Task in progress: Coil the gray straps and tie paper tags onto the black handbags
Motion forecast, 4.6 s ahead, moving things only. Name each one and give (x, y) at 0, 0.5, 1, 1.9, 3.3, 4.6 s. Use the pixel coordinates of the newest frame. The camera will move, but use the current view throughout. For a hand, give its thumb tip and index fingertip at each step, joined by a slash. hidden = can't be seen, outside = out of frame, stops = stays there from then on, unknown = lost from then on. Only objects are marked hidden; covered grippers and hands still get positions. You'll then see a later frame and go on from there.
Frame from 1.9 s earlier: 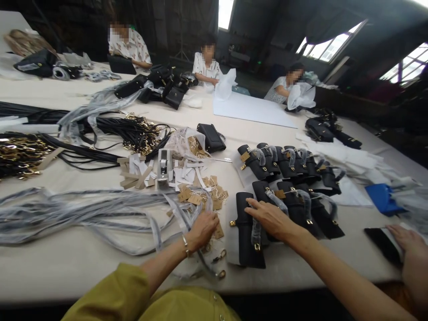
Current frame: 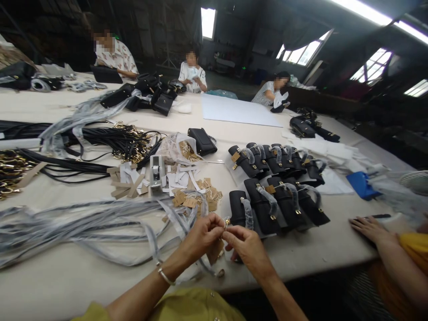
brown paper tag with string: (215, 251) (226, 231) (244, 275) (267, 257) (254, 261) (243, 209)
left hand: (225, 228)/(222, 229) (230, 236)/(232, 233) (244, 261)/(245, 262) (223, 224)/(219, 227) (229, 243)/(227, 238) (239, 212)/(235, 214)
right hand: (224, 232)/(224, 233) (236, 241)/(234, 247) (245, 246)/(244, 258) (269, 246)/(266, 251) (271, 238)/(271, 251) (247, 213)/(247, 206)

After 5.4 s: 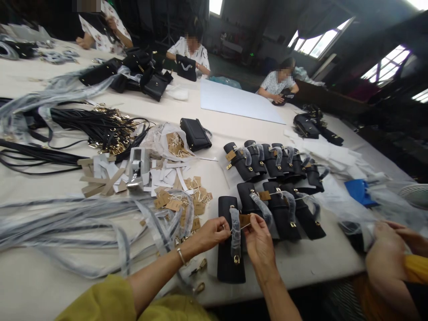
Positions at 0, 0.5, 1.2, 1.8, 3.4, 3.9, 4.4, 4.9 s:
black handbag with wrapped handle: (195, 134) (195, 134) (195, 134) (195, 134) (197, 133) (187, 132) (231, 182) (237, 235)
brown paper tag with string: (245, 220) (252, 223) (233, 222) (211, 193) hidden hidden (254, 202) (254, 202)
left hand: (229, 234)/(226, 233) (224, 225)/(222, 227) (231, 211)/(235, 205) (212, 194)/(210, 190) (221, 139)/(218, 135) (206, 132)/(203, 129) (220, 175)/(219, 174) (214, 212)/(219, 211)
right hand: (252, 216)/(252, 217) (259, 215)/(259, 217) (232, 209)/(230, 187) (240, 212)/(237, 206) unknown

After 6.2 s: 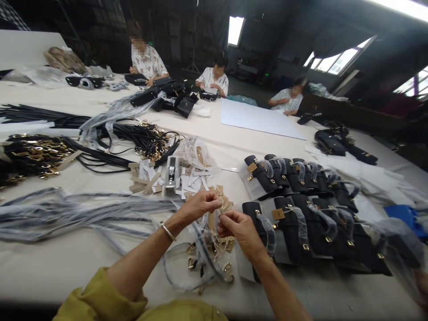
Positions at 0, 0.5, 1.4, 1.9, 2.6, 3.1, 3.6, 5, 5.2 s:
brown paper tag with string: (213, 221) (211, 233) (225, 230) (232, 229) (269, 252) (257, 239) (269, 225) (267, 237) (259, 236)
left hand: (224, 205)/(217, 208) (225, 216)/(223, 221) (220, 203)/(216, 206) (205, 204)/(205, 193) (234, 223)/(231, 226) (253, 234)/(243, 240) (265, 225)/(256, 230) (268, 198)/(266, 204) (265, 197)/(264, 201)
right hand: (220, 216)/(221, 221) (244, 211)/(240, 216) (225, 229)/(225, 231) (232, 225)/(232, 229) (270, 251)/(268, 256) (272, 241)/(269, 242) (267, 228)/(269, 232) (261, 235)/(252, 233) (270, 235)/(253, 229)

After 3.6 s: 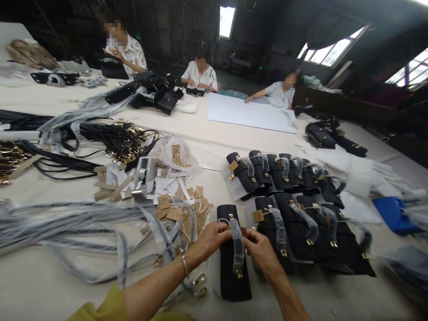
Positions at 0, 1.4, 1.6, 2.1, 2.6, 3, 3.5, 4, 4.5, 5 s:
brown paper tag with string: (241, 233) (231, 253) (222, 252) (231, 244) (247, 241) (249, 218) (230, 214) (227, 215) (229, 217) (209, 212)
left hand: (236, 235)/(227, 240) (234, 206)/(231, 212) (232, 204)/(231, 209) (219, 214)/(217, 219) (225, 239)/(220, 245) (219, 221)/(218, 226) (224, 201)/(216, 211) (224, 202)/(219, 208) (226, 212)/(227, 210) (197, 211)/(207, 203)
right hand: (239, 237)/(242, 240) (228, 248)/(221, 244) (237, 248)/(223, 239) (231, 238)/(232, 242) (249, 251)/(235, 243) (250, 221)/(252, 223) (233, 210)/(231, 212) (229, 212)/(226, 213) (227, 215)/(226, 219) (232, 248)/(233, 235)

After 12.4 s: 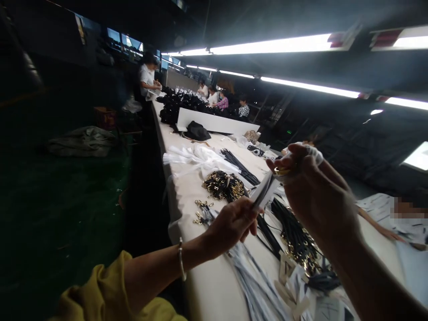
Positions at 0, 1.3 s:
gray plastic-wrapped strap with gold clasps: (265, 190) (253, 224)
left hand: (260, 205)/(260, 212) (250, 228)/(252, 234)
right hand: (303, 159)/(292, 152) (266, 234)/(275, 235)

